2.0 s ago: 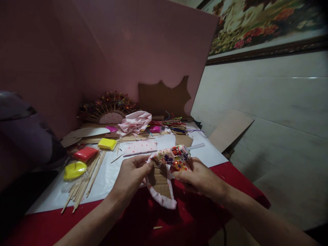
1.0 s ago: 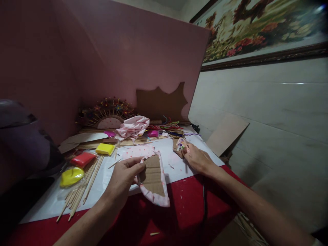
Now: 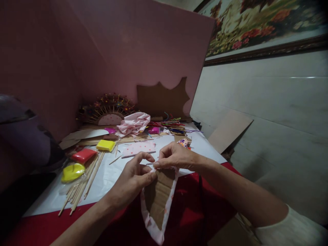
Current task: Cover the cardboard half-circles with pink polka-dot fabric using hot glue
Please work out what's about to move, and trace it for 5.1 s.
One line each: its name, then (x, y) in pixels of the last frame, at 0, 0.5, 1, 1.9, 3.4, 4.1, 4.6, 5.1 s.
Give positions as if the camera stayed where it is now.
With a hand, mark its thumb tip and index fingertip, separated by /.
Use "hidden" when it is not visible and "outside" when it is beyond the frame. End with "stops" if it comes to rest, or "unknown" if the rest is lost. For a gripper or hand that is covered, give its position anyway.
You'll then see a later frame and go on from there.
cardboard half-circle edged with pink polka-dot fabric: (158, 198) (156, 199) (156, 196) (151, 180) (158, 160) (157, 163) (156, 158) (156, 157)
left hand: (161, 171)/(153, 163) (159, 171)/(152, 162) (158, 170)/(151, 160) (148, 158)/(142, 153) (146, 150)/(150, 165) (152, 154)/(149, 167) (146, 152)/(145, 163) (145, 153)/(143, 164)
right hand: (153, 167)/(164, 167) (155, 156)/(161, 168) (162, 138)/(157, 161) (163, 142)/(156, 153) (164, 138)/(168, 149) (161, 147)/(162, 152) (160, 146)/(162, 150) (167, 139)/(170, 154)

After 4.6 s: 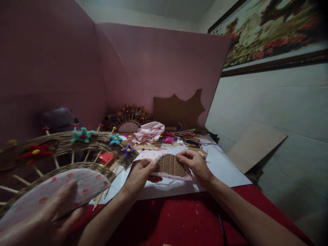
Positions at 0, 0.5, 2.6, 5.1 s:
cardboard half-circle edged with pink polka-dot fabric: (171, 166) (170, 165) (163, 162) (162, 161)
left hand: (161, 159)/(159, 170) (160, 160)/(157, 171) (151, 155)/(154, 168) (152, 156)/(152, 167)
right hand: (176, 155)/(177, 159) (183, 148)/(185, 164) (145, 117)/(146, 115) (143, 125)/(144, 124)

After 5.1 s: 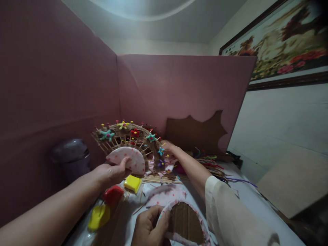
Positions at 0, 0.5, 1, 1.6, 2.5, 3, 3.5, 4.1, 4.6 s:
cardboard half-circle edged with pink polka-dot fabric: (184, 223) (184, 222) (184, 221) (180, 215) (183, 217) (180, 215) (178, 214) (176, 211) (180, 213)
decorative stick fan with red flowers: hidden hidden hidden hidden hidden (143, 137) (141, 118) (140, 90) (127, 110)
right hand: (157, 150)/(158, 147) (157, 143)/(158, 140) (160, 140)/(161, 137) (190, 159)/(189, 166) (163, 139)/(164, 138) (158, 134)/(159, 132) (158, 118)/(159, 116) (155, 103)/(156, 103) (151, 110)/(151, 111)

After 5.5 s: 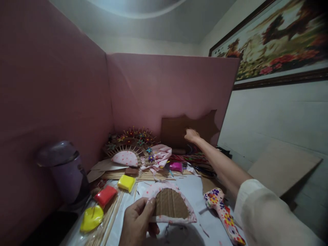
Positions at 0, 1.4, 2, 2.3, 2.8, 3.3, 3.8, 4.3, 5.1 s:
cardboard half-circle edged with pink polka-dot fabric: (171, 204) (157, 192) (151, 184) (164, 194) (179, 211) (184, 203) (177, 214) outside outside
left hand: (156, 196)/(156, 214) (143, 191)/(143, 202) (138, 188)/(138, 195) (150, 194)/(148, 206) (159, 201)/(166, 215) (162, 203)/(168, 208) (159, 202)/(163, 201) (175, 223)/(176, 226) (183, 240)/(191, 226)
right hand: (183, 134)/(184, 132) (191, 185)/(195, 193) (183, 204)/(185, 203) (185, 196)/(191, 210) (190, 199)/(189, 204) (192, 191)/(191, 197) (183, 206)/(189, 215) (185, 217)/(182, 220) (183, 229)/(181, 231)

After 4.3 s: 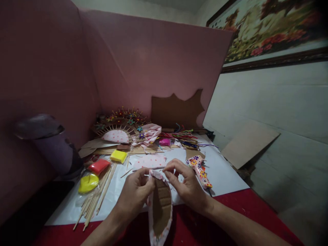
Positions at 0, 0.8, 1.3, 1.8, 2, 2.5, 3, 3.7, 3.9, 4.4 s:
cardboard half-circle edged with pink polka-dot fabric: (161, 204) (165, 215) (166, 218) (167, 212) (167, 210) (172, 186) (174, 183) (168, 177) (166, 176) (165, 181)
floral-patterned hot glue gun: (198, 168) (198, 168) (198, 168) (198, 168) (198, 168) (198, 168) (198, 168) (198, 168) (203, 168) (209, 170)
left hand: (159, 176)/(159, 179) (165, 187)/(172, 178) (166, 187)/(168, 178) (156, 171)/(155, 183) (154, 169)/(155, 180) (154, 169)/(154, 175) (154, 168)/(153, 167) (150, 166)/(149, 163) (149, 166)/(148, 163) (152, 168)/(149, 166)
right hand: (167, 172)/(165, 175) (165, 180)/(163, 181) (163, 187)/(156, 182) (164, 184)/(159, 175) (170, 169)/(164, 170) (167, 177)/(167, 170) (168, 175)/(164, 171) (194, 154)/(198, 155) (196, 174)/(200, 164) (198, 169)/(195, 173)

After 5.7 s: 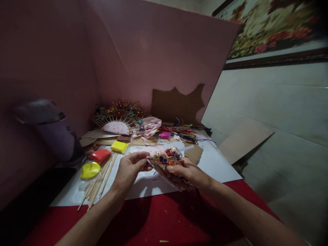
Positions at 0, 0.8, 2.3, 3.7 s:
cardboard half-circle edged with pink polka-dot fabric: (165, 174) (166, 175) (166, 164) (175, 176)
floral-patterned hot glue gun: (170, 159) (170, 158) (207, 134) (196, 155)
left hand: (152, 159)/(151, 155) (153, 159)/(152, 155) (146, 159)/(148, 155) (155, 159)/(158, 167)
right hand: (166, 167)/(171, 178) (167, 168)/(171, 177) (198, 139)/(197, 145) (171, 165)/(168, 162)

